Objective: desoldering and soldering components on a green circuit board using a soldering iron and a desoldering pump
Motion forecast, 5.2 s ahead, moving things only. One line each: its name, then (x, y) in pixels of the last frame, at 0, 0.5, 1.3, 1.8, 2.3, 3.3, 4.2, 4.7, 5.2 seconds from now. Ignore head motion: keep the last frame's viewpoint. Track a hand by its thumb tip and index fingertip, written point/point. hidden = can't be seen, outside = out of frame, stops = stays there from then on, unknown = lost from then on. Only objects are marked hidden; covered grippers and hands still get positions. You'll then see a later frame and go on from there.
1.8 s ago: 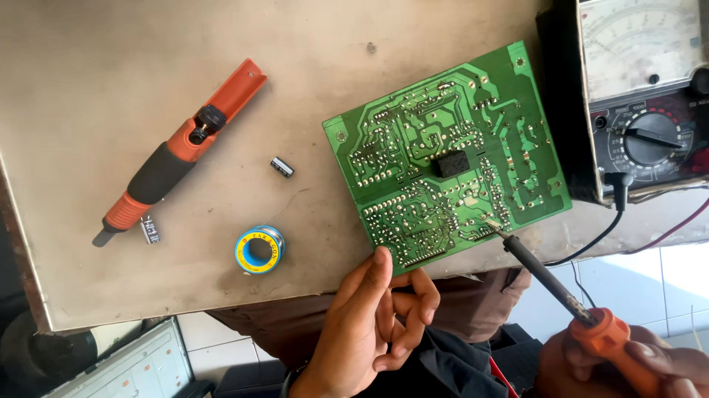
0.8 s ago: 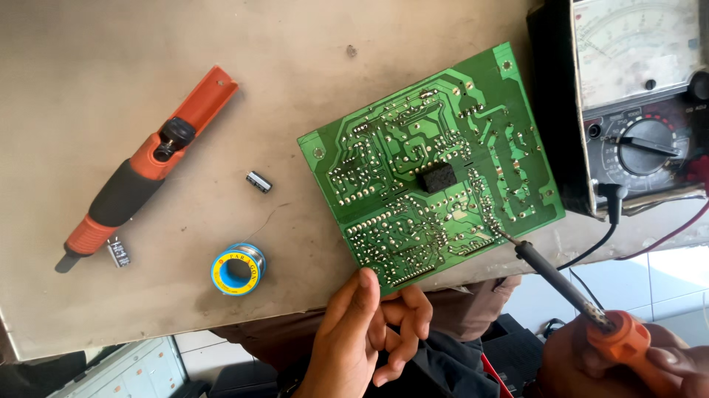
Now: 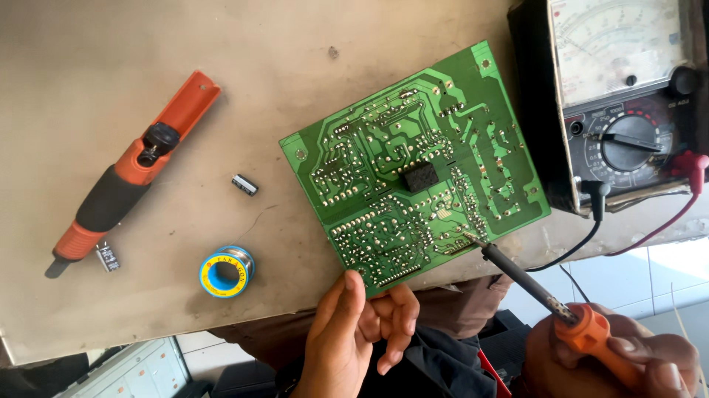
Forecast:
orange-handled soldering iron: (580, 327) (598, 315) (629, 319) (658, 319) (628, 320) (602, 305) stops
green circuit board: (417, 171) (416, 172) (416, 173) (412, 178) (406, 175) stops
left hand: (352, 275)/(397, 314) (345, 275)/(402, 280) (341, 275)/(405, 277) (332, 277)/(399, 277) stops
right hand: (628, 346)/(653, 367) (651, 322)/(649, 354) (666, 324)/(664, 331) (669, 311)/(665, 342) (632, 336)/(627, 331) (630, 323)/(672, 350) (618, 313)/(674, 348) (668, 333)/(662, 356) (648, 323)/(678, 347)

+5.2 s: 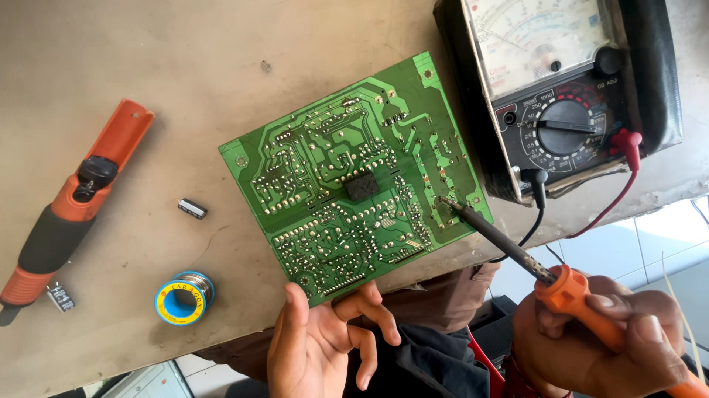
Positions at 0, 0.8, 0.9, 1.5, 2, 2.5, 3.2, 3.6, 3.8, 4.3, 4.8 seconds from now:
orange-handled soldering iron: (562, 289) (573, 288) (573, 289) (566, 273) (563, 269) (563, 262) (550, 269) (551, 268) (567, 273) (550, 270) (548, 266)
right hand: (608, 301)/(634, 323) (641, 312)/(647, 324) (627, 304)/(649, 326) (644, 310)/(615, 316) (644, 305)/(595, 303) (638, 301)/(588, 293) (613, 304)/(578, 304) (618, 308)/(578, 302) (637, 315)/(599, 305) (617, 310)/(581, 304) (623, 303)/(581, 297)

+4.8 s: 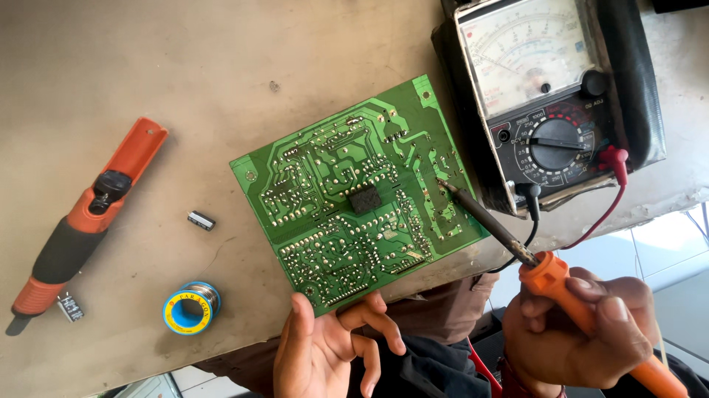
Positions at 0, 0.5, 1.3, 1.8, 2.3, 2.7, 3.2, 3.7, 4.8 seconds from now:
orange-handled soldering iron: (544, 273) (559, 269) (532, 284) (539, 288) (551, 281) (545, 281) (542, 288) (596, 306) (540, 284)
right hand: (615, 308)/(576, 303) (629, 305)/(588, 296) (570, 308)/(559, 331) (569, 310)/(578, 305) (574, 317)/(597, 306) (555, 327)/(583, 295) (569, 319)/(592, 306) (622, 330)/(643, 329) (582, 326)/(586, 302)

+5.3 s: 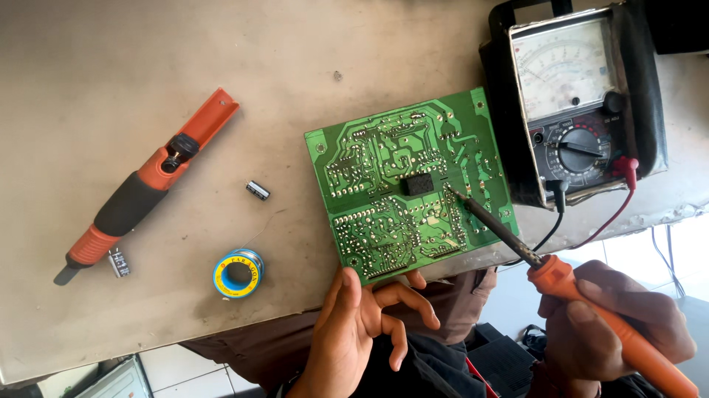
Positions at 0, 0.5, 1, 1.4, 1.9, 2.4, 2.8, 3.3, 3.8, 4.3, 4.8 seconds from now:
orange-handled soldering iron: (551, 275) (558, 273) (555, 271) (554, 269) (567, 279) (565, 278) (562, 279) (546, 291) (551, 291) (572, 293) (549, 292)
right hand: (584, 307)/(596, 294) (593, 308)/(603, 293) (590, 304)/(603, 295) (589, 301)/(602, 289) (605, 315)/(616, 304) (605, 315)/(615, 302) (602, 312)/(613, 304) (580, 309)/(578, 310) (585, 313)/(592, 309) (606, 303)/(607, 322) (580, 313)/(589, 314)

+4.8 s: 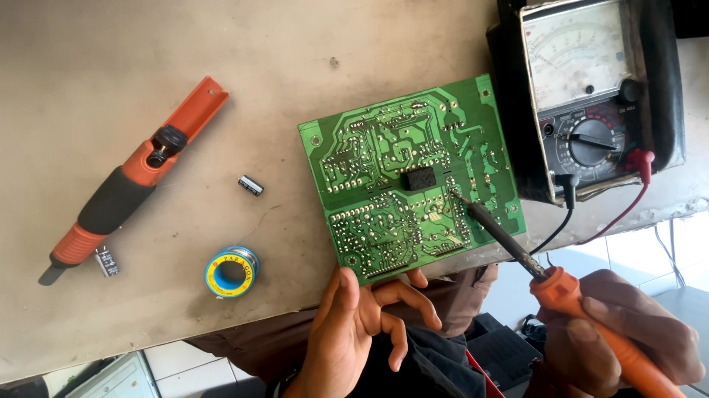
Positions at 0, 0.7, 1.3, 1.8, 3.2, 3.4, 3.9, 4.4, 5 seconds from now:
right hand: (588, 313)/(596, 314) (597, 321)/(607, 304) (584, 313)/(591, 315) (589, 319)/(595, 309) (580, 315)/(589, 326) (558, 294)/(573, 326) (591, 305)/(596, 315) (590, 295)/(611, 330) (575, 292)/(580, 336)

